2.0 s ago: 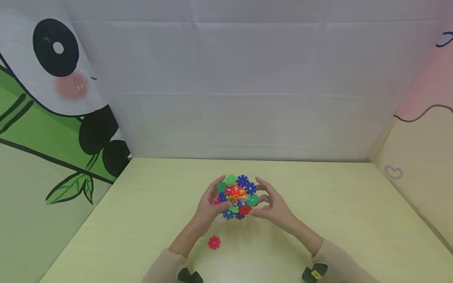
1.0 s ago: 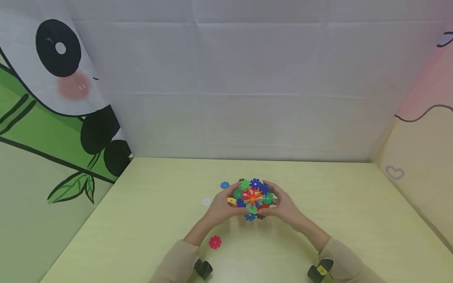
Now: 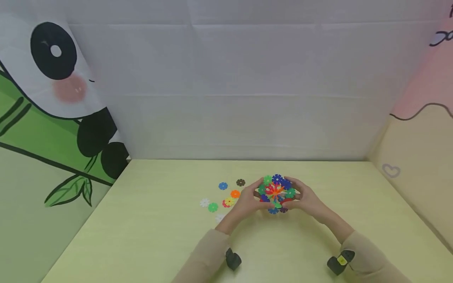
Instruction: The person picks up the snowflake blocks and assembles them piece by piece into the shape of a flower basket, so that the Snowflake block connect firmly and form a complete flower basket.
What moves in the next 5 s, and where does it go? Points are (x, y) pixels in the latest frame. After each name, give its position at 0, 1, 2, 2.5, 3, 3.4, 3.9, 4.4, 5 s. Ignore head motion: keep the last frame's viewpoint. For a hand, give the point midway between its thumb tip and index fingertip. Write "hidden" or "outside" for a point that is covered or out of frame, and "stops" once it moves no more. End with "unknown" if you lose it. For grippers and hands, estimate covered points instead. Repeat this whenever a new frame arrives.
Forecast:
multicolored snowflake block basket: (277, 194) (287, 196) (284, 199) (288, 196) stops
pink snowflake block: (214, 243) (214, 243) (214, 243) (214, 243) (216, 242) (215, 242) (209, 233) (215, 221) (227, 213)
white snowflake block: (219, 219) (219, 219) (219, 219) (219, 219) (219, 219) (219, 219) (221, 219) (229, 219) (236, 205)
left hand: (263, 190) (274, 191) (232, 211) (212, 238) (211, 241) (209, 240) (202, 233) (208, 219) (221, 212)
right hand: (276, 191) (289, 192) (270, 191) (247, 208) (234, 215) (220, 215) (215, 219) (223, 216) (229, 205)

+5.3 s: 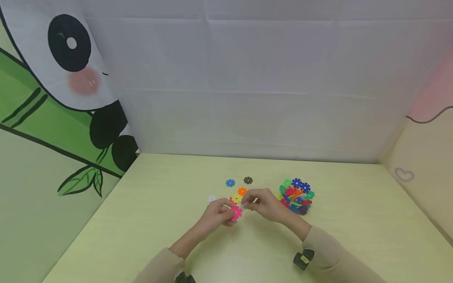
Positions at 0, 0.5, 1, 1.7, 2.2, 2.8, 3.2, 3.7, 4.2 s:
pink snowflake block: (236, 212) (239, 213) (230, 220) (227, 220) (231, 217) (233, 220) (236, 220) (238, 219) (229, 217)
white snowflake block: (242, 206) (244, 206) (235, 211) (232, 211) (236, 209) (238, 211) (240, 211) (241, 210) (233, 208)
left hand: (231, 210) (233, 211) (223, 216) (221, 217) (225, 213) (227, 216) (229, 215) (231, 215) (222, 213)
right hand: (237, 206) (238, 206) (236, 190) (229, 198) (238, 195) (238, 199) (237, 200) (238, 198) (236, 192)

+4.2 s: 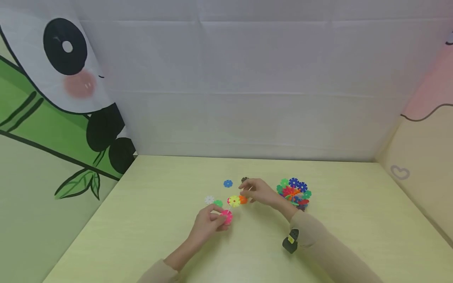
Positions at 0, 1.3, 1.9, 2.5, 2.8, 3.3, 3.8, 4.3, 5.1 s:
pink snowflake block: (226, 217) (221, 217) (226, 217) (225, 214) (226, 218) (228, 219) (217, 218) (201, 215) (209, 218)
white snowflake block: (231, 208) (224, 208) (229, 209) (229, 206) (230, 209) (232, 210) (221, 209) (205, 207) (214, 210)
yellow snowflake block: (234, 201) (228, 201) (233, 201) (233, 198) (234, 201) (237, 202) (225, 202) (209, 199) (217, 201)
orange snowflake block: (243, 200) (237, 194) (242, 197) (240, 196) (240, 198) (243, 199) (233, 198) (216, 195) (225, 198)
left hand: (220, 214) (214, 214) (219, 214) (221, 200) (225, 200) (229, 200) (217, 198) (201, 197) (209, 199)
right hand: (233, 192) (233, 192) (235, 197) (236, 196) (236, 198) (239, 200) (234, 196) (224, 200) (228, 200)

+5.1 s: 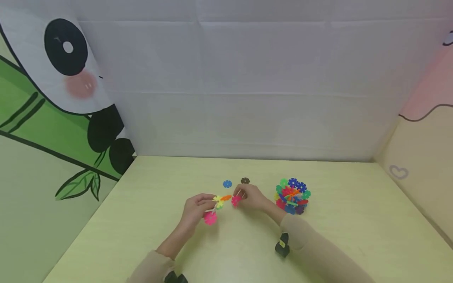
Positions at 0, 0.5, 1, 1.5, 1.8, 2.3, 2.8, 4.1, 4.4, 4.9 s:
pink snowflake block: (210, 219) (222, 221) (227, 224) (229, 225) (226, 226) (227, 226) (212, 221) (203, 221) (212, 219) (221, 218)
white snowflake block: (214, 210) (226, 212) (231, 216) (234, 216) (232, 217) (233, 218) (215, 212) (207, 212) (215, 211) (224, 209)
yellow snowflake block: (218, 201) (230, 204) (236, 207) (238, 207) (238, 210) (239, 210) (221, 204) (211, 204) (220, 202) (227, 200)
orange snowflake block: (226, 198) (238, 202) (243, 206) (245, 206) (245, 210) (245, 209) (227, 202) (218, 202) (226, 200) (234, 197)
pink snowflake block: (236, 200) (251, 199) (253, 203) (255, 205) (255, 208) (254, 207) (235, 198) (227, 198) (235, 196) (242, 192)
dark brown snowflake block: (245, 181) (245, 181) (245, 181) (245, 181) (245, 181) (245, 181) (245, 181) (246, 182) (248, 185) (253, 187)
left hand: (210, 199) (222, 202) (228, 204) (231, 204) (230, 206) (231, 207) (213, 201) (203, 202) (212, 200) (219, 198)
right hand: (229, 200) (245, 197) (248, 201) (248, 203) (247, 206) (246, 205) (239, 188) (240, 183) (242, 184) (247, 185)

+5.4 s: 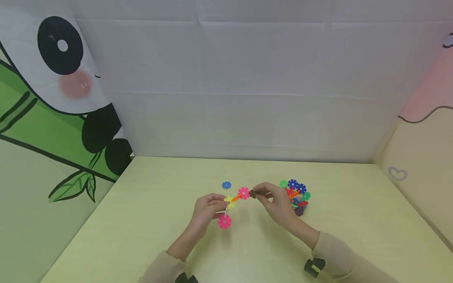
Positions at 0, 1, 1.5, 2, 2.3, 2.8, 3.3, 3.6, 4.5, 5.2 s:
pink snowflake block: (224, 222) (229, 221) (229, 232) (233, 237) (229, 236) (193, 230) (177, 229) (179, 230) (206, 233) (221, 237)
white snowflake block: (226, 212) (229, 212) (229, 222) (231, 226) (228, 225) (191, 220) (174, 220) (176, 220) (206, 223) (221, 227)
yellow snowflake block: (229, 203) (233, 203) (229, 211) (231, 215) (227, 214) (191, 210) (173, 210) (175, 210) (206, 212) (221, 216)
orange snowflake block: (236, 198) (237, 196) (235, 203) (238, 206) (233, 207) (196, 201) (178, 201) (180, 201) (211, 205) (227, 209)
pink snowflake block: (243, 193) (245, 191) (241, 197) (243, 200) (238, 200) (202, 195) (184, 194) (187, 194) (218, 197) (234, 203)
dark brown snowflake block: (253, 193) (253, 190) (249, 195) (250, 198) (247, 198) (211, 191) (193, 190) (196, 191) (227, 196) (244, 202)
green snowflake block: (216, 207) (216, 207) (216, 207) (216, 207) (216, 207) (216, 207) (216, 207) (216, 206) (245, 202) (254, 202)
left hand: (221, 200) (228, 193) (231, 195) (233, 197) (229, 197) (192, 193) (175, 191) (177, 191) (209, 196) (225, 200)
right hand: (247, 193) (246, 192) (244, 197) (244, 199) (242, 198) (223, 198) (211, 202) (210, 206) (238, 200) (249, 199)

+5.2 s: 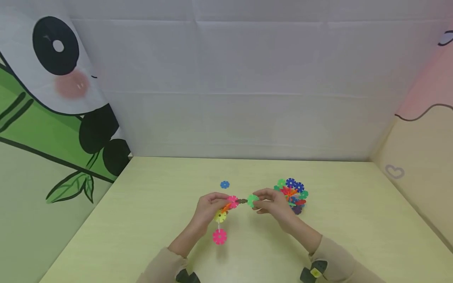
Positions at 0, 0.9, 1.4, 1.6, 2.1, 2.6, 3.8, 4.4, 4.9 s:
pink snowflake block: (219, 237) (223, 239) (213, 234) (199, 230) (177, 232) (177, 235) (216, 233) (228, 238) (232, 252)
white snowflake block: (219, 226) (223, 228) (212, 224) (197, 220) (174, 222) (175, 225) (213, 223) (224, 229) (226, 243)
yellow snowflake block: (220, 215) (225, 218) (213, 214) (197, 210) (173, 213) (175, 214) (213, 212) (219, 219) (221, 232)
orange snowflake block: (226, 208) (229, 211) (217, 207) (202, 202) (179, 204) (180, 205) (218, 203) (222, 208) (223, 222)
pink snowflake block: (232, 202) (236, 204) (223, 199) (208, 195) (184, 196) (186, 199) (223, 197) (227, 202) (225, 212)
dark brown snowflake block: (242, 201) (245, 203) (232, 198) (217, 193) (193, 193) (195, 195) (232, 194) (233, 196) (231, 205)
green snowflake block: (253, 201) (253, 203) (240, 198) (225, 193) (201, 192) (203, 194) (240, 193) (241, 193) (239, 200)
blue snowflake block: (224, 185) (224, 185) (224, 185) (224, 185) (224, 185) (226, 188) (252, 197) (250, 194) (248, 198)
left hand: (223, 199) (228, 200) (215, 197) (199, 193) (174, 193) (176, 195) (214, 196) (222, 194) (229, 195)
right hand: (247, 198) (248, 200) (239, 193) (233, 188) (218, 180) (218, 188) (245, 197) (243, 195) (240, 199)

